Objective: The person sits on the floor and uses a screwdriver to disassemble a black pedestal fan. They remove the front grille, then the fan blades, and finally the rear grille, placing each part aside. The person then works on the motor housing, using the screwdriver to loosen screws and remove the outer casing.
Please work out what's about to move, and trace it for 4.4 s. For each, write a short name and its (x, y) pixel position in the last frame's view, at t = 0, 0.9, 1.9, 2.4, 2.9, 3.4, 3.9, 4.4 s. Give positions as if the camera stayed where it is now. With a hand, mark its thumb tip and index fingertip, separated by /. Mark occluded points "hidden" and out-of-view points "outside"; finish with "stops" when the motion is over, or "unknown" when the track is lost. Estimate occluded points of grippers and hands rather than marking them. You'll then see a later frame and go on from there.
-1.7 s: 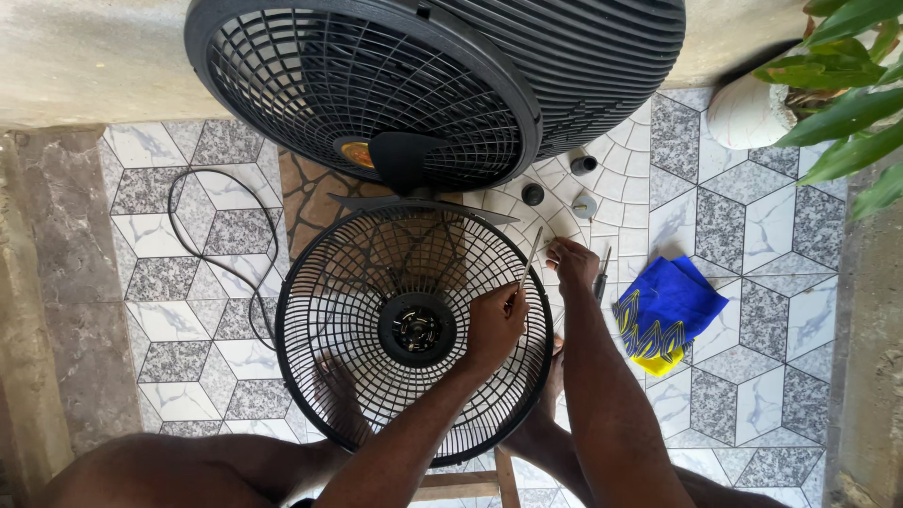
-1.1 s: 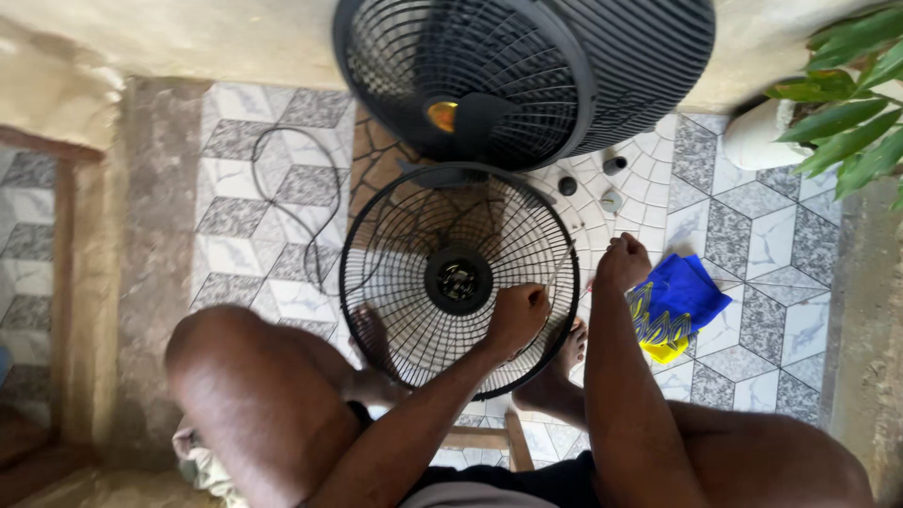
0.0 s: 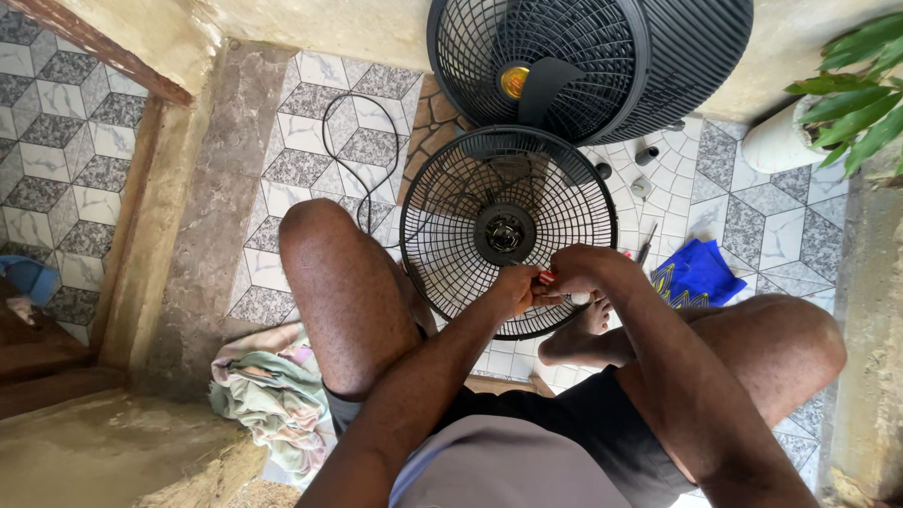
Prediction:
screwdriver with red and black handle: (539, 277) (536, 278) (531, 257) (532, 267) (531, 251) (539, 248) stops
left hand: (537, 267)/(550, 277) (534, 266)/(542, 280) (526, 261)/(527, 251) (530, 266)/(533, 260) (521, 257)/(512, 236) (439, 278)/(398, 268) (430, 281)/(390, 254) (422, 287)/(399, 268)
right hand: (543, 295)/(568, 291) (546, 290)/(556, 278) (541, 267)/(547, 263) (538, 277)/(549, 277) (539, 260)/(552, 271) (548, 260)/(558, 268) stops

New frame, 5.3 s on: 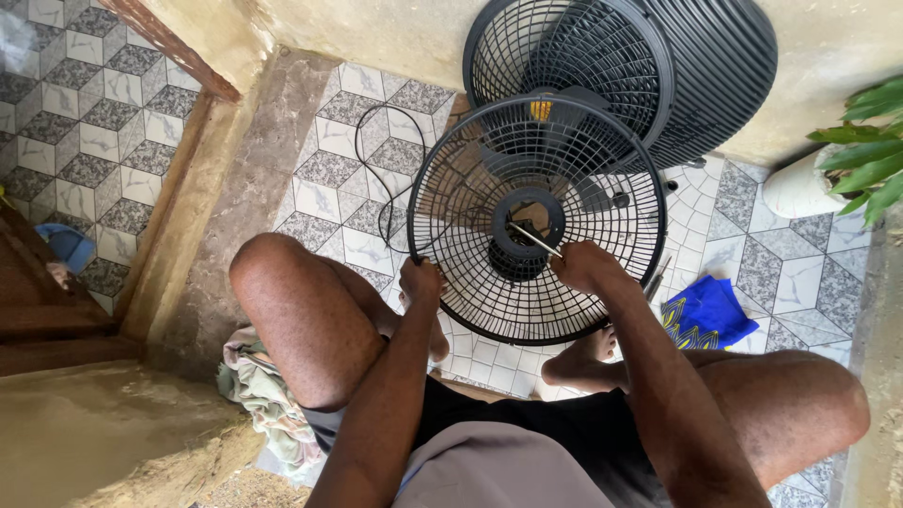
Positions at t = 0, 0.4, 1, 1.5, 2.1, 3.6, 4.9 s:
black rear fan grille: (533, 220) (531, 213) (520, 214) (511, 213) (493, 203) (452, 129) (454, 81)
screwdriver with red and black handle: (550, 250) (542, 261) (517, 266) (515, 247) (534, 220) (521, 122) (530, 74)
left hand: (426, 258)/(429, 261) (407, 240)/(403, 242) (395, 217)/(395, 225) (392, 190)/(389, 208) (384, 167)/(380, 192) (372, 46)/(360, 75) (489, 74)/(482, 3)
right hand: (552, 260)/(565, 267) (530, 283)/(550, 280) (512, 277)/(531, 287) (513, 259)/(535, 272) (515, 264)/(558, 247) (498, 126)/(532, 131) (529, 76)/(544, 81)

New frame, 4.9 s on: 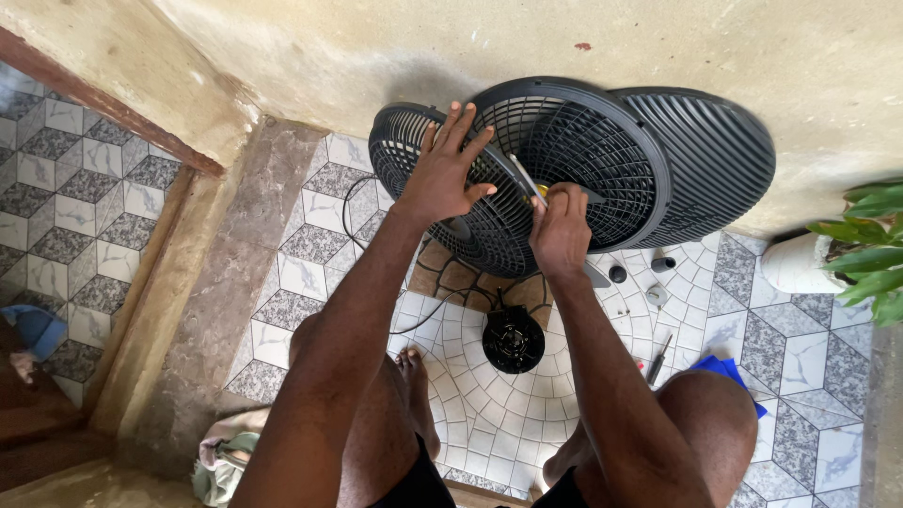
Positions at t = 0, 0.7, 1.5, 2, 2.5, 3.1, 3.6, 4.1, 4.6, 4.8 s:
black rear fan grille: (459, 190) (476, 177) stops
screwdriver with red and black handle: (535, 193) (544, 209) (551, 207) (550, 228) (562, 285) (556, 305) stops
left hand: (496, 192)/(489, 128) (521, 162)/(516, 120) (516, 188)/(516, 133) (531, 209)/(537, 171) (523, 261)/(516, 243) (509, 339)/(504, 331) (518, 343)/(513, 341) (523, 340)/(519, 338) (518, 324)/(514, 325) (519, 320)/(515, 323)
right hand: (535, 196)/(548, 199) (540, 222)/(549, 232) (544, 215)/(547, 211) (545, 237)/(551, 259) (560, 297)/(570, 312) (563, 322)/(570, 331) stops

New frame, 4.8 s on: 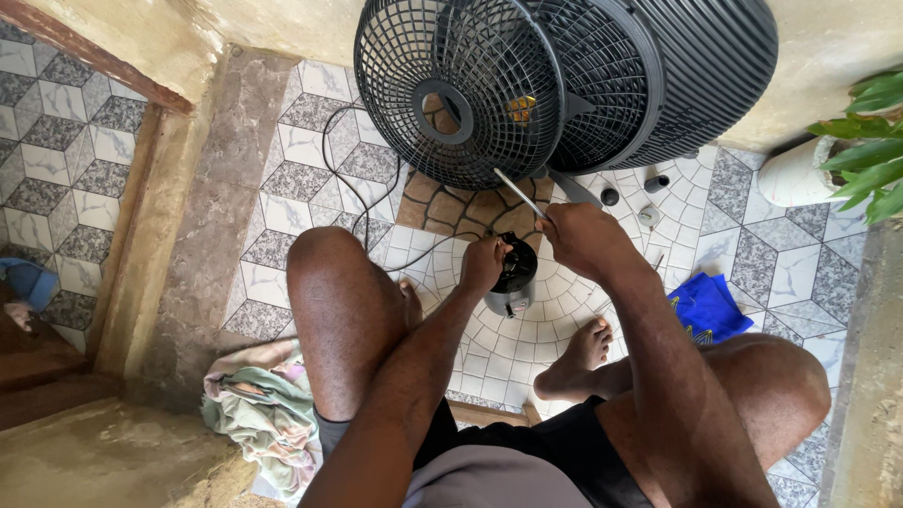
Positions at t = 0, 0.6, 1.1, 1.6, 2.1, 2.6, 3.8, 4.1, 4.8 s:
screwdriver with red and black handle: (535, 207) (535, 215) (523, 233) (499, 249) (517, 233) (538, 218) (535, 228) (537, 228) (549, 221)
black fan motor housing: (511, 278) (510, 270) (491, 250) (485, 247) (487, 252) (495, 245) (487, 231) stops
left hand: (507, 245)/(503, 248) (469, 214)/(471, 228) (430, 202)/(444, 217) (416, 206)/(431, 221) (434, 200)/(440, 216) (447, 204)/(453, 198) (457, 203)/(468, 194) (456, 203)/(470, 194) (470, 209)/(481, 208)
right hand: (541, 224)/(553, 233) (542, 232)/(554, 240) (518, 246)/(537, 254) (496, 268)/(512, 249) (515, 249)/(528, 242) (534, 238)/(545, 238) (527, 243)/(537, 244) (526, 244)/(538, 246) (539, 236)/(552, 249)

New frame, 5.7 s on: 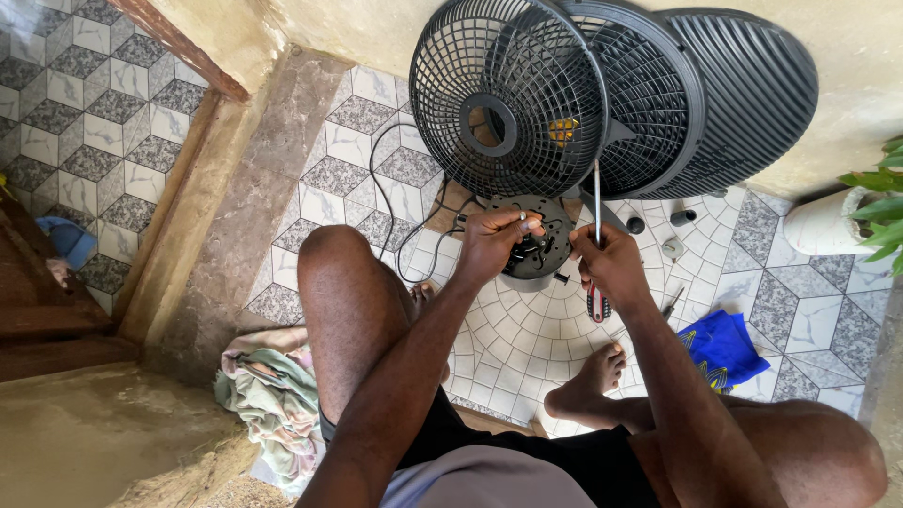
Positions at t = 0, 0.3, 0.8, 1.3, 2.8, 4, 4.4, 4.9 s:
screwdriver with red and black handle: (598, 222) (594, 224) (592, 247) (583, 280) stops
black fan motor housing: (531, 243) (531, 246) (535, 252) (534, 265) (529, 283) (523, 282) stops
left hand: (533, 222)/(539, 220) (537, 227)/(540, 223) (541, 239)/(542, 235) (537, 262)/(539, 254) (532, 286)/(535, 279) (499, 292)/(497, 297) (510, 290)/(500, 295) (502, 282)/(494, 283)
right hand: (573, 234)/(572, 243) (571, 238)/(571, 249) (590, 261)/(594, 254) (586, 299)/(589, 286) stops

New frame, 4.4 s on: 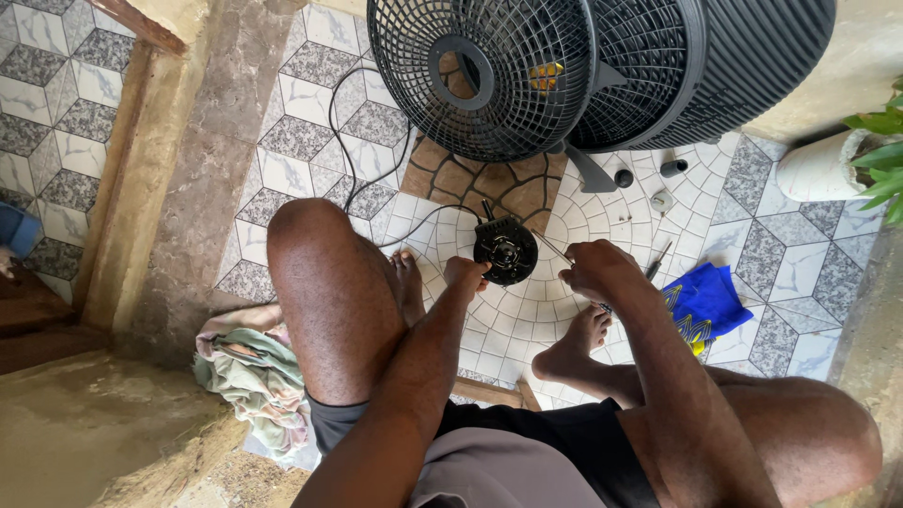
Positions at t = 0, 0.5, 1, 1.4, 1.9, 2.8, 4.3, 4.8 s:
screwdriver with red and black handle: (564, 258) (563, 254) (563, 255) (561, 256) (562, 259) (561, 258) (565, 263) (538, 275)
left hand: (490, 263)/(480, 269) (482, 255)/(473, 256) (482, 242)/(474, 243) (474, 243)/(467, 244) (484, 252)/(476, 263) (479, 240)/(478, 238) (468, 274)/(467, 274) (490, 279)/(493, 278)
right hand: (563, 275)/(569, 257) (563, 275)/(570, 257) (563, 277)/(570, 258) (562, 278)/(569, 258) (560, 279)/(570, 269) (576, 285)/(574, 269) (566, 269)/(580, 256) (539, 284)/(550, 270)

